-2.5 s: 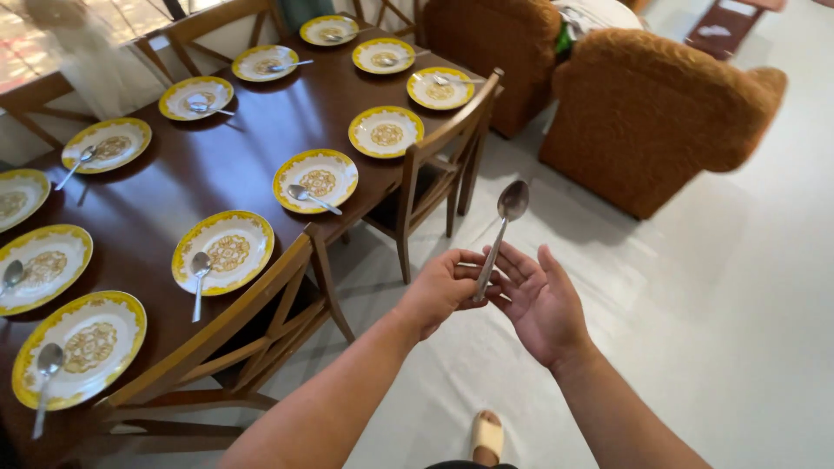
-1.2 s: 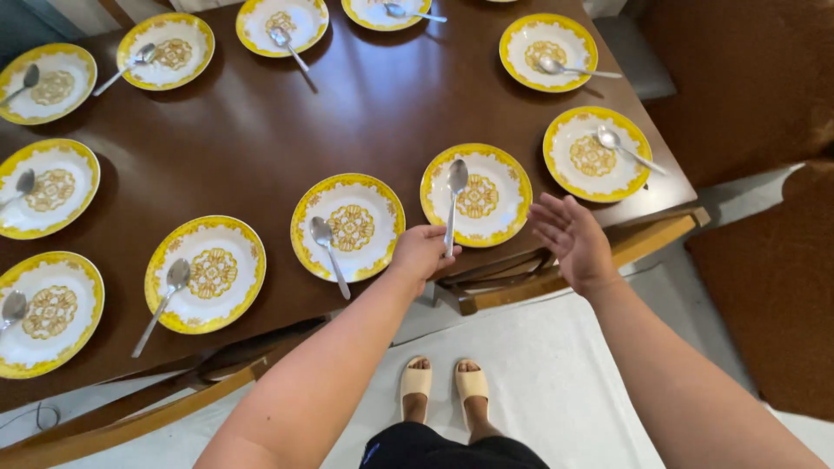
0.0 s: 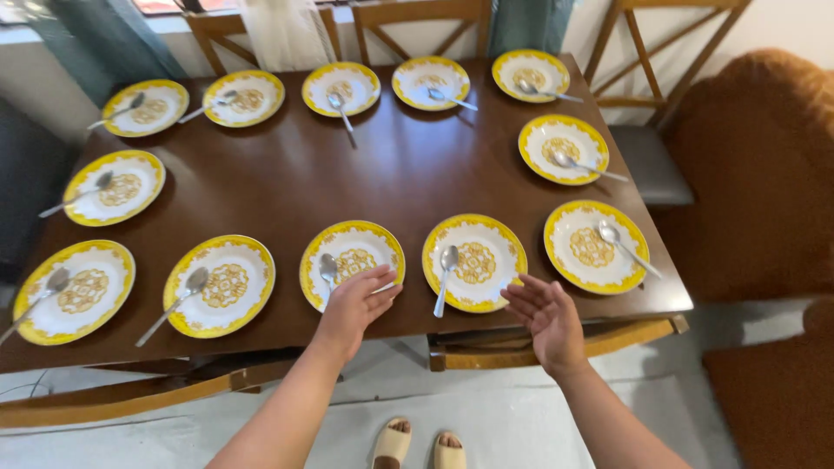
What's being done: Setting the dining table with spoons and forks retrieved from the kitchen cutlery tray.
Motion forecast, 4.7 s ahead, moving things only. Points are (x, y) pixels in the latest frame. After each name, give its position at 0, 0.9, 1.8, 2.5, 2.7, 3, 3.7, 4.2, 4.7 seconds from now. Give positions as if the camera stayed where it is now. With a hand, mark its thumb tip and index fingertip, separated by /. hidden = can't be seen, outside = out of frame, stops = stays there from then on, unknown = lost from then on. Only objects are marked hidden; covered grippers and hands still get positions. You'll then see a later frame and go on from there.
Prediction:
left hand: (373, 283)/(389, 270) outside unknown
right hand: (559, 284)/(521, 277) (252, 284)/(179, 309) outside outside outside outside unknown

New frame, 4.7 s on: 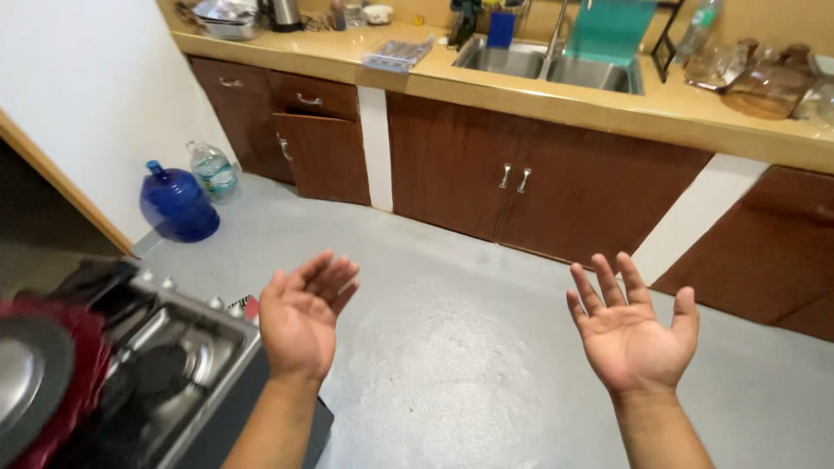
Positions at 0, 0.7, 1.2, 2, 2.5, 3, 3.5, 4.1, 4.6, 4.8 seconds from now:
metal fork: hidden hidden hidden hidden (419, 48) (419, 46) (413, 40) (443, 36) (513, 40) (554, 61)
left hand: (279, 277)/(331, 260) (333, 118)/(359, 115) (336, 85)/(357, 85) (414, 61)/(412, 61) (419, 60)/(413, 59) (416, 58)/(413, 59) (410, 45)/(410, 50) (428, 45)/(433, 45) (490, 46)/(500, 44) (529, 66)/(542, 64)
right hand: (690, 286)/(621, 259) (548, 108)/(513, 106) (491, 59)/(465, 66) (447, 50)/(438, 61) (445, 59)/(442, 65) (445, 56)/(442, 63) (448, 53)/(442, 62) (459, 15)/(446, 24) (537, 28)/(522, 32) (578, 51)/(565, 53)

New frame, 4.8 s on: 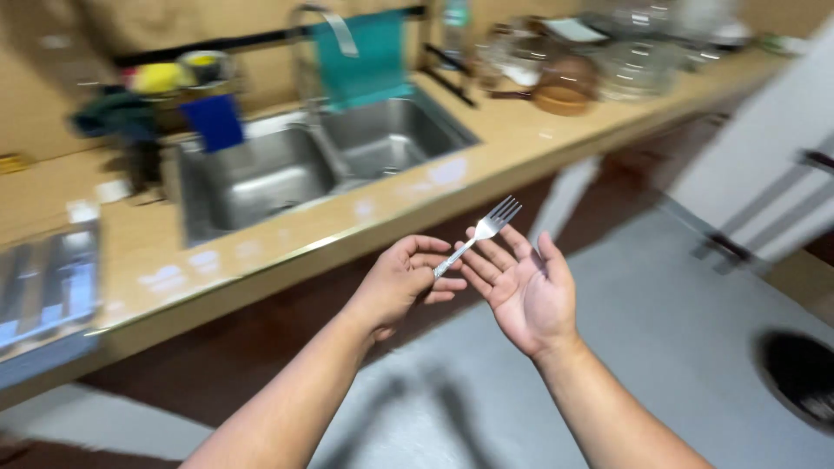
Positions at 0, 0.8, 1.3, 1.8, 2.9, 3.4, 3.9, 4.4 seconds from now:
metal fork: (474, 238) outside outside hidden hidden hidden hidden hidden
left hand: (436, 269)/(445, 246) outside outside outside unknown
right hand: (546, 231)/(491, 221) outside outside unknown

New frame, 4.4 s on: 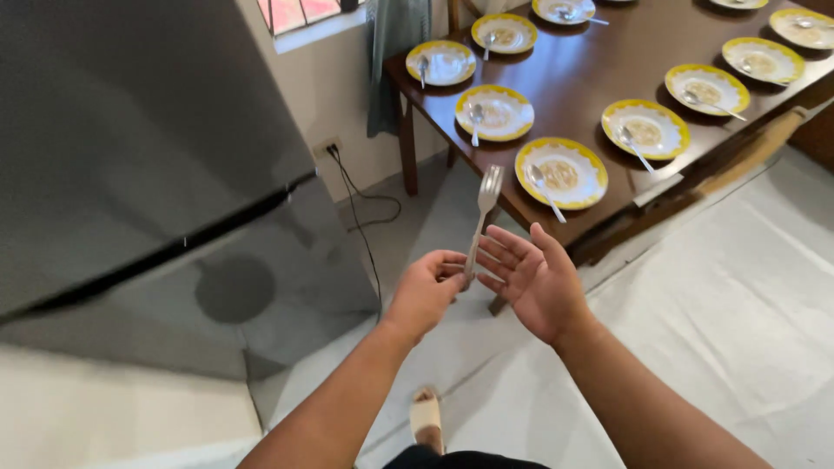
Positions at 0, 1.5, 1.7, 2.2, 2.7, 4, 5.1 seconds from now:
metal fork: (480, 224) (429, 70) (428, 65) (430, 24) (430, 24) hidden hidden
left hand: (462, 272)/(464, 261) (435, 111)/(435, 108) (434, 108)/(434, 104) (418, 65)/(423, 69) outside/(457, 7) outside unknown
right hand: (538, 226)/(488, 229) (487, 69)/(473, 85) (484, 72)/(470, 87) (506, 48)/(489, 62) (614, 10)/(585, 10) outside unknown

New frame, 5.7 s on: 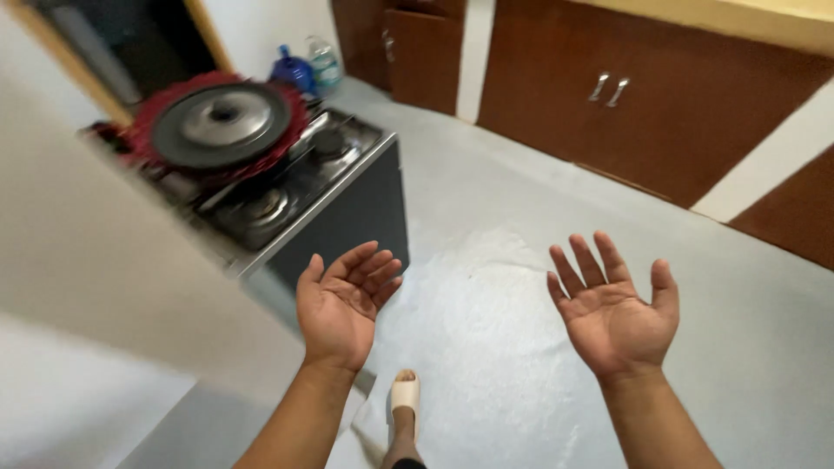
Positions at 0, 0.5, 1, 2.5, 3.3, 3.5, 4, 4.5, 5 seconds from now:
left hand: (315, 256)/(374, 246) (423, 33)/(461, 41) outside outside outside outside outside outside outside
right hand: (663, 259)/(600, 239) (649, 81)/(612, 70) outside outside outside outside outside outside outside

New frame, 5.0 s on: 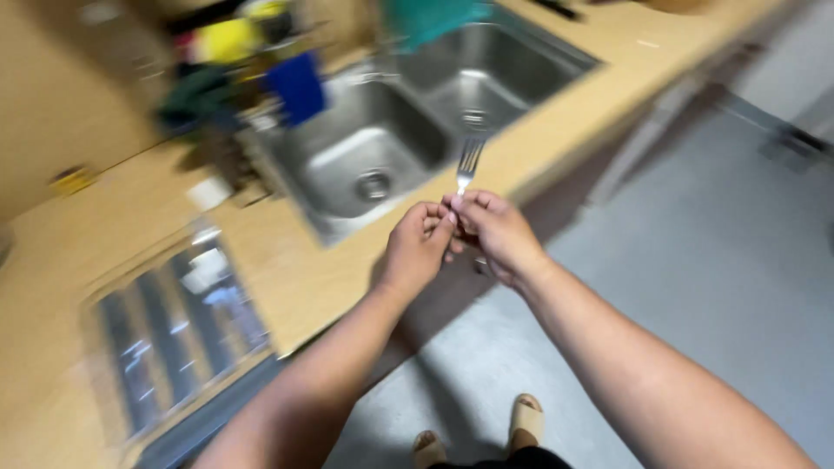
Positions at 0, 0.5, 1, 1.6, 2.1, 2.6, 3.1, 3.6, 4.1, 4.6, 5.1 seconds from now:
metal fork: (463, 180) outside outside outside hidden hidden hidden hidden hidden hidden hidden
left hand: (452, 217)/(450, 216) outside/(832, 324) outside outside outside unknown
right hand: (457, 198)/(446, 203) outside outside unknown

